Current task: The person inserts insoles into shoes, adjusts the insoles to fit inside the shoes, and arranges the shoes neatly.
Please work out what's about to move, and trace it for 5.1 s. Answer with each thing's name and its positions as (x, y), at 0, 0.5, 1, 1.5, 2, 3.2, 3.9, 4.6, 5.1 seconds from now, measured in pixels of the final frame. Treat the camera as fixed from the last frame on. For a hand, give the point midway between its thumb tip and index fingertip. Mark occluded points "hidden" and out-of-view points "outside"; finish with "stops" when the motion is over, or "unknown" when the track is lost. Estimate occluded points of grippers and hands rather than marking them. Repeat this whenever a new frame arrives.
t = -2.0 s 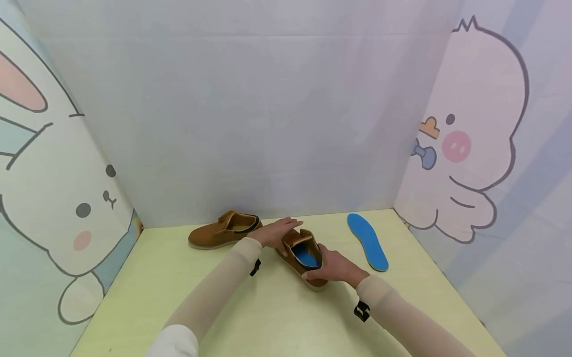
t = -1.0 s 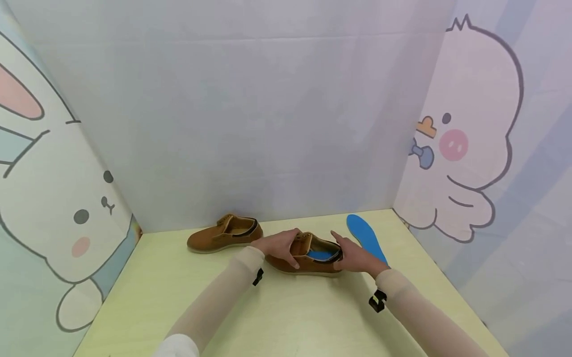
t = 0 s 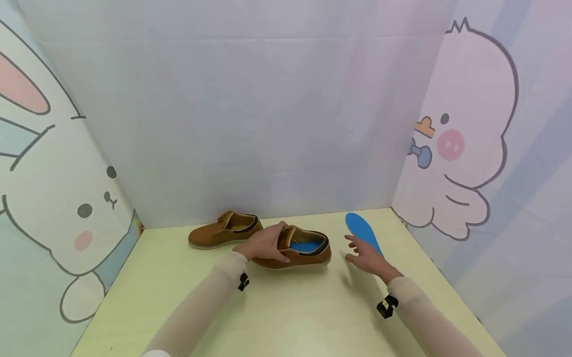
brown shoe: (291, 249) (248, 253) (226, 261) stops
left hand: (290, 249) (246, 251) (226, 255) (224, 257) (221, 253) (222, 222) (229, 225) stops
right hand: (347, 249) (340, 248) (341, 250) (340, 251) (338, 253) (337, 259) (340, 262) stops

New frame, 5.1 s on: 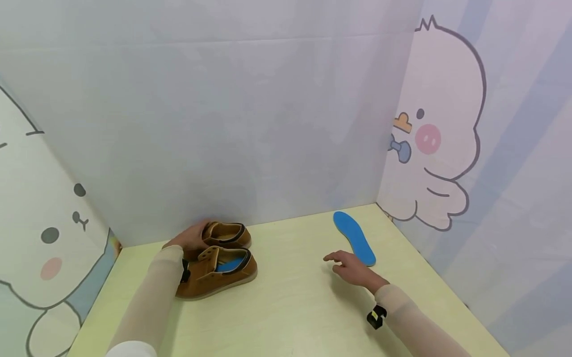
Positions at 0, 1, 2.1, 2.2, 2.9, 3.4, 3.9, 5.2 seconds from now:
brown shoe: (215, 236) (241, 213) (302, 246) (305, 249) (304, 257) (302, 258) stops
left hand: (212, 237) (237, 216) (299, 248) (302, 250) (300, 256) (296, 246) (291, 253) (285, 253)
right hand: (331, 266) (331, 267) (342, 255) (342, 255) (343, 259) (333, 255) (316, 250) (312, 243)

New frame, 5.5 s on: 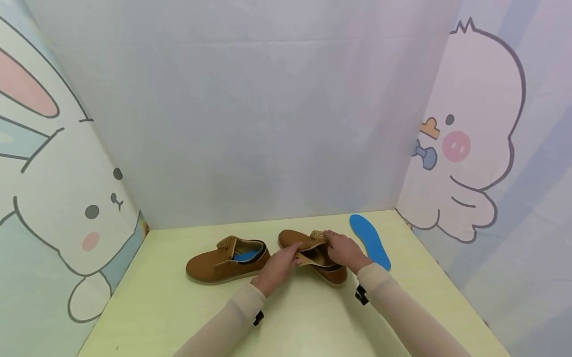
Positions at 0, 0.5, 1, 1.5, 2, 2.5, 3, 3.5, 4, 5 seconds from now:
left hand: (302, 256) (303, 263) (309, 259) (307, 245) (297, 236) (308, 237) (307, 243) (307, 246) (306, 252) (307, 256)

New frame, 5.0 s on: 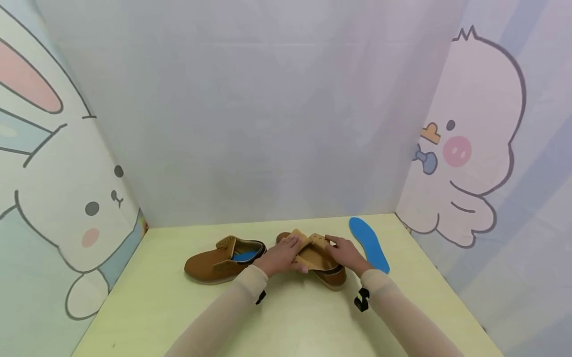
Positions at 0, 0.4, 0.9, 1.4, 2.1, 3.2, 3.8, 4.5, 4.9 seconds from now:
blue insole: (370, 244) (370, 244) (368, 241) (366, 243) (361, 249) (357, 243) (348, 247) (336, 254) (327, 257)
right hand: (327, 244) (336, 232) (368, 244) (374, 252) (365, 256) (358, 246) (351, 250) (341, 258) (331, 259)

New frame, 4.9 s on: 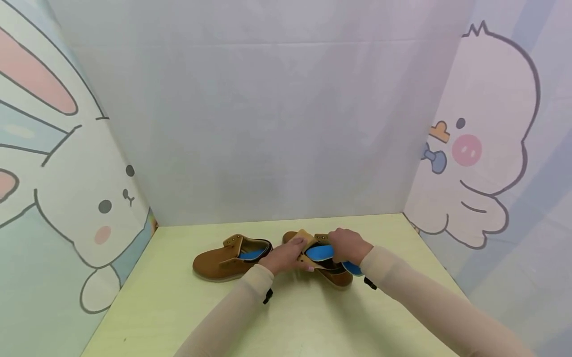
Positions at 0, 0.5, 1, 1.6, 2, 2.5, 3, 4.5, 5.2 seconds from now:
blue insole: (333, 256) (328, 256) (321, 256) (312, 252) (310, 251) (309, 253) (311, 253) stops
right hand: (337, 259) (327, 257) (322, 254) (317, 254) (315, 254) (314, 254) (313, 254) (320, 269) (328, 272)

